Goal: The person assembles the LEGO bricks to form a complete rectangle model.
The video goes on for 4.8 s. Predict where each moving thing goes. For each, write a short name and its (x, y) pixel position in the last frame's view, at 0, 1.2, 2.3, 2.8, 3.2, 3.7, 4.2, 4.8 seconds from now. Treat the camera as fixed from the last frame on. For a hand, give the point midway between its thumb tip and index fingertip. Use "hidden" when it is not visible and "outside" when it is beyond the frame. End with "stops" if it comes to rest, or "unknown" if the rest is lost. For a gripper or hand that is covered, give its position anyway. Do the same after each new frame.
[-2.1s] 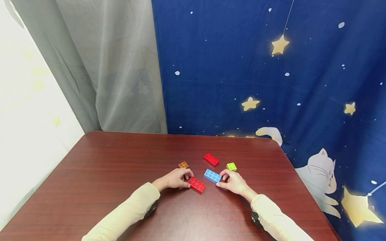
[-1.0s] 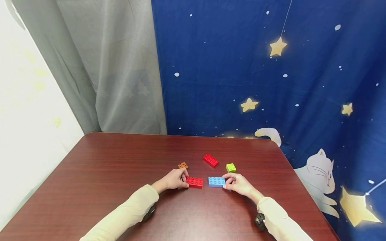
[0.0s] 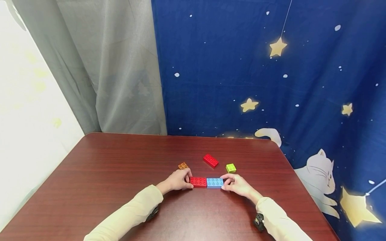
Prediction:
right hand: (218, 184) (219, 177) (214, 164) (213, 165) (213, 167) (211, 165) (213, 166) (216, 167)

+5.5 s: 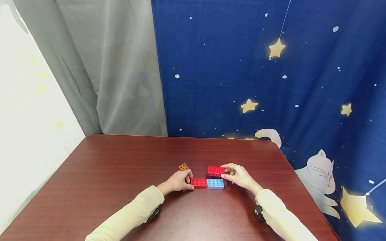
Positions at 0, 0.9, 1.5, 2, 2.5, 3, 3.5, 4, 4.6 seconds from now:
red 2x4 LEGO brick: (217, 171) (212, 180) (209, 180) stops
left hand: (189, 185) (189, 185) (189, 185) (191, 182) (200, 181) stops
right hand: (218, 173) (214, 181) (211, 182) stops

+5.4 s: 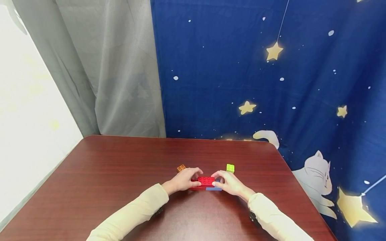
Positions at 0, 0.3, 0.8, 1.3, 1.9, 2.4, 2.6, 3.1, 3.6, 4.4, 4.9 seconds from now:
right hand: (209, 182) (209, 182) (209, 182) (210, 182) (209, 182) (209, 182) (209, 182) (209, 182) (211, 181) (221, 174) (227, 170)

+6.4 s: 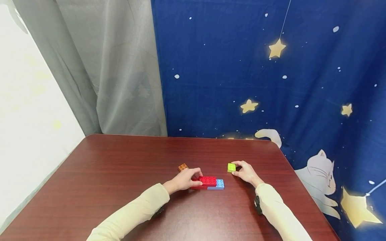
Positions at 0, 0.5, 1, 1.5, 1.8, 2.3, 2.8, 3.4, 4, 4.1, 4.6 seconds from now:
lime green 2x2 LEGO brick: (232, 167) (232, 169) (232, 174) (230, 177) (229, 177) (224, 179) (221, 181) stops
right hand: (229, 169) (230, 171) (229, 175) (228, 178) (226, 179) (221, 181) (219, 183) stops

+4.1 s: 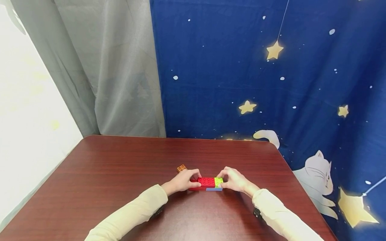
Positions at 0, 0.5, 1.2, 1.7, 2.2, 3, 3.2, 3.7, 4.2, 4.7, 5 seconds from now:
left hand: (197, 183) (197, 183) (198, 183) (197, 183) (197, 183) (197, 182) (194, 178) (182, 166) (180, 167) (181, 167) (182, 168)

